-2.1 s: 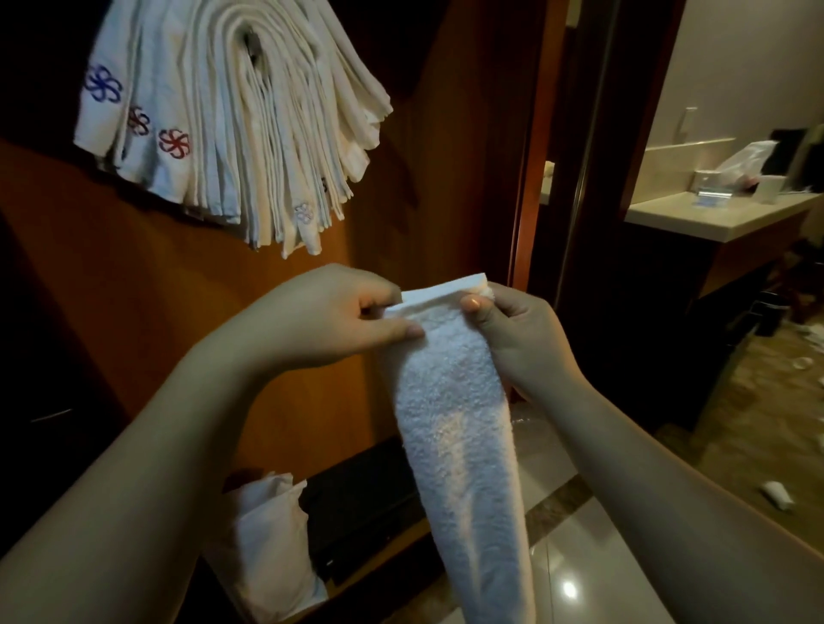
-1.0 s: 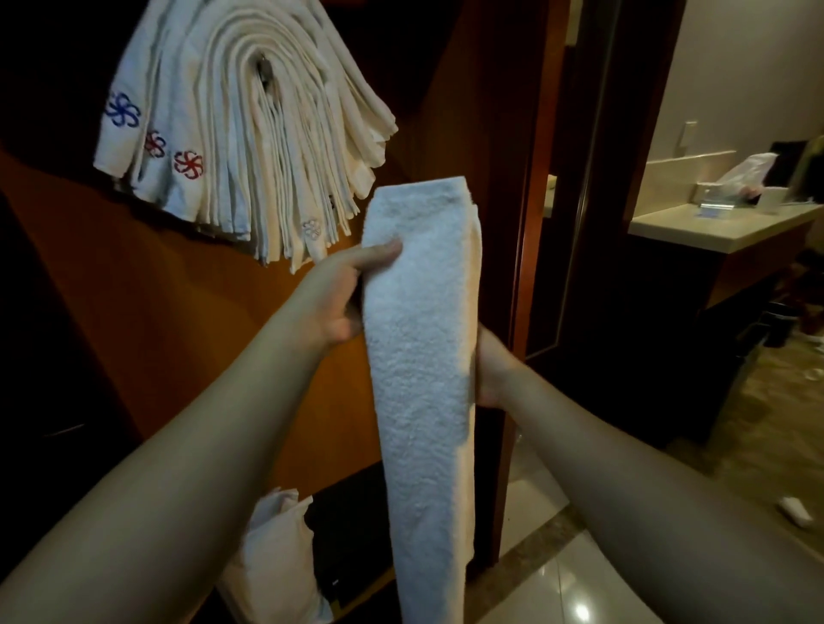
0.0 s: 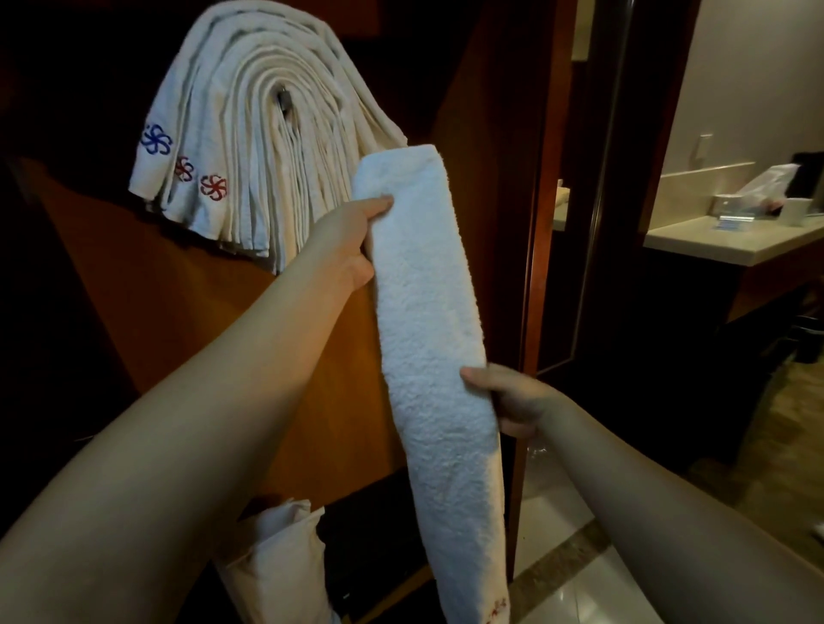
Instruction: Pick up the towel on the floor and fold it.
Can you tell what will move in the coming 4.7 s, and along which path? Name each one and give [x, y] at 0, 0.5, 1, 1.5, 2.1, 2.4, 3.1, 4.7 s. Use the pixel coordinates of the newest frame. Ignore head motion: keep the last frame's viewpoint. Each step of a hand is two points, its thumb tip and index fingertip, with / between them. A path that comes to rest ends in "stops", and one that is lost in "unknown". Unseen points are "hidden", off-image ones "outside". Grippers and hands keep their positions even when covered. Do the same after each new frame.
white towel with red flower embroidery: [438, 386] [452, 417] [477, 325] [474, 248] [466, 286] [497, 279] [475, 248] [451, 269]
left hand: [398, 209]/[387, 213] [403, 240]/[384, 248] [405, 300]/[407, 305] [459, 339]/[437, 299] [441, 361]/[433, 344] [385, 375]/[385, 374] [302, 337]/[308, 322] [323, 432]/[325, 413]
right hand: [461, 389]/[432, 380] [467, 407]/[439, 417] [509, 276]/[474, 290] [527, 198]/[493, 221] [470, 255]/[474, 273] [516, 229]/[507, 250] [554, 197]/[529, 213] [511, 231]/[487, 237]

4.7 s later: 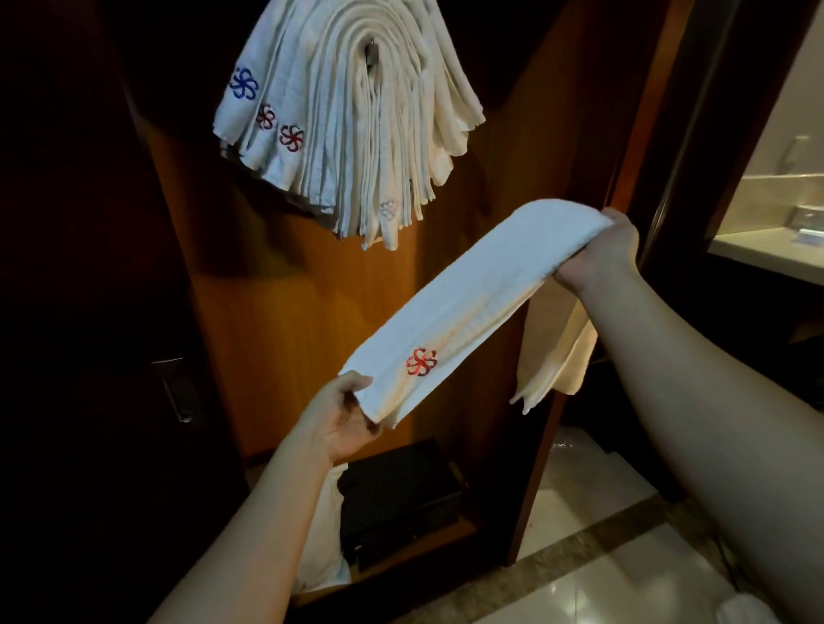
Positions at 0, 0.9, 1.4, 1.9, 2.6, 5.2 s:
white towel with red flower embroidery: [528, 244] [423, 179] [424, 131] [425, 79] [373, 39] outside
left hand: [381, 388]/[380, 371] [413, 243]/[459, 252] unknown
right hand: [597, 212]/[567, 218] [417, 89]/[406, 152] unknown

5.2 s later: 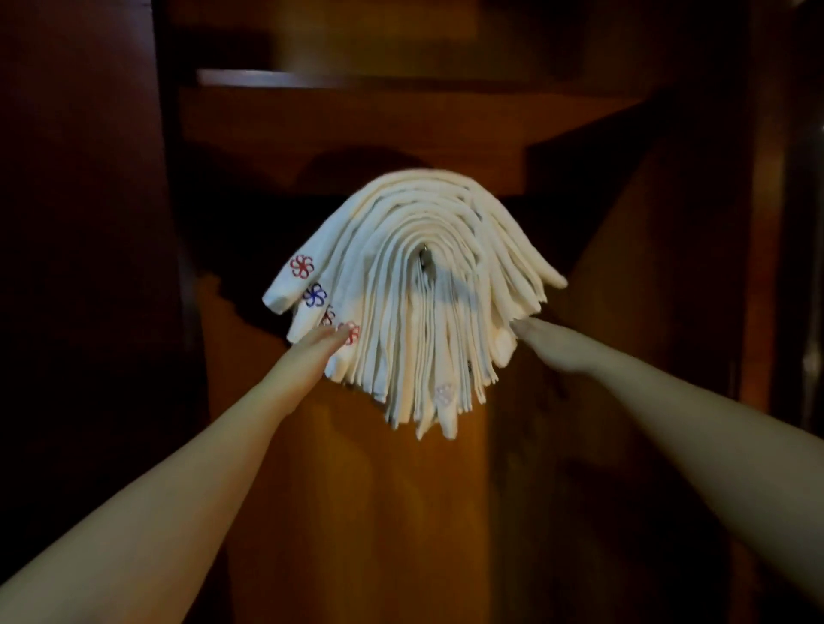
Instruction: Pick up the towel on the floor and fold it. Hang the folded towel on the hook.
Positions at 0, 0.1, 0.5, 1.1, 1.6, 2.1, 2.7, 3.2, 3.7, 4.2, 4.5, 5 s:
left hand: [353, 323]/[343, 326] [383, 368]/[370, 356] [539, 584]/[525, 543] outside outside outside outside outside outside outside outside outside

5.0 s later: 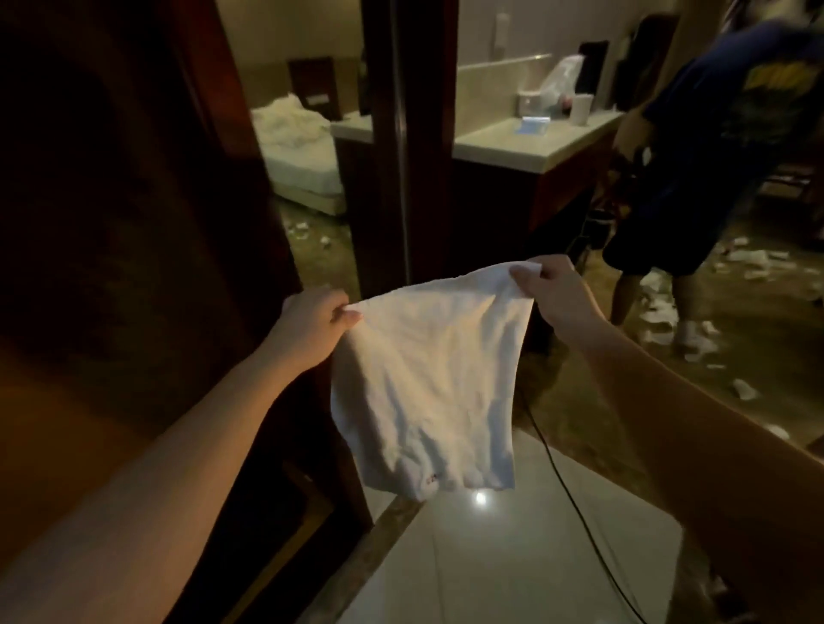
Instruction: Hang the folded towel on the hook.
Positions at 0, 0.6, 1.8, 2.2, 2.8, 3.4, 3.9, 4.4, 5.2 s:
white towel with red flower embroidery: [435, 386] outside hidden hidden hidden hidden hidden hidden hidden
left hand: [357, 311]/[348, 317] outside unknown
right hand: [514, 266]/[510, 284] [137, 386]/[133, 400] unknown

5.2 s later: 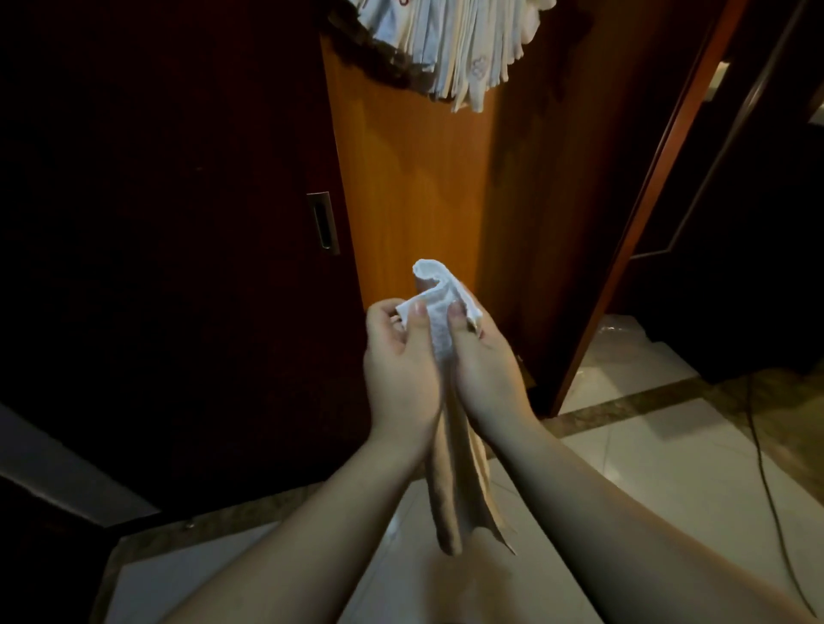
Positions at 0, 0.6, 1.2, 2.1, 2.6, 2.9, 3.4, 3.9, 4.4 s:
white towel with red flower embroidery: [455, 437] [435, 418] [493, 366] [452, 317] [442, 318] [418, 363] [462, 207] outside outside
left hand: [416, 304]/[419, 303] [437, 267]/[495, 317] [465, 293]/[473, 288] [433, 109]/[418, 121] [425, 115]/[413, 125] [416, 165]/[404, 172] [416, 171]/[427, 213] [429, 127]/[497, 165] [500, 132]/[534, 136]
right hand: [452, 305]/[432, 300] [451, 315]/[434, 321] [514, 173]/[478, 210] [495, 285]/[435, 296] [455, 290]/[436, 301] [462, 329]/[414, 324] [501, 149]/[455, 189] outside/[486, 58] outside

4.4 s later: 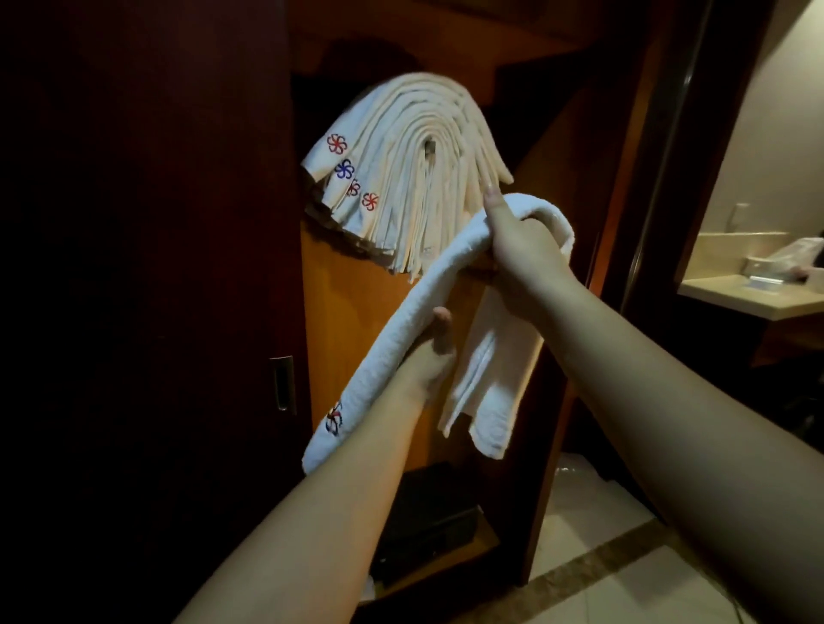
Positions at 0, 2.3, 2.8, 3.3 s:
white towel with red flower embroidery: [496, 219] hidden hidden [413, 68]

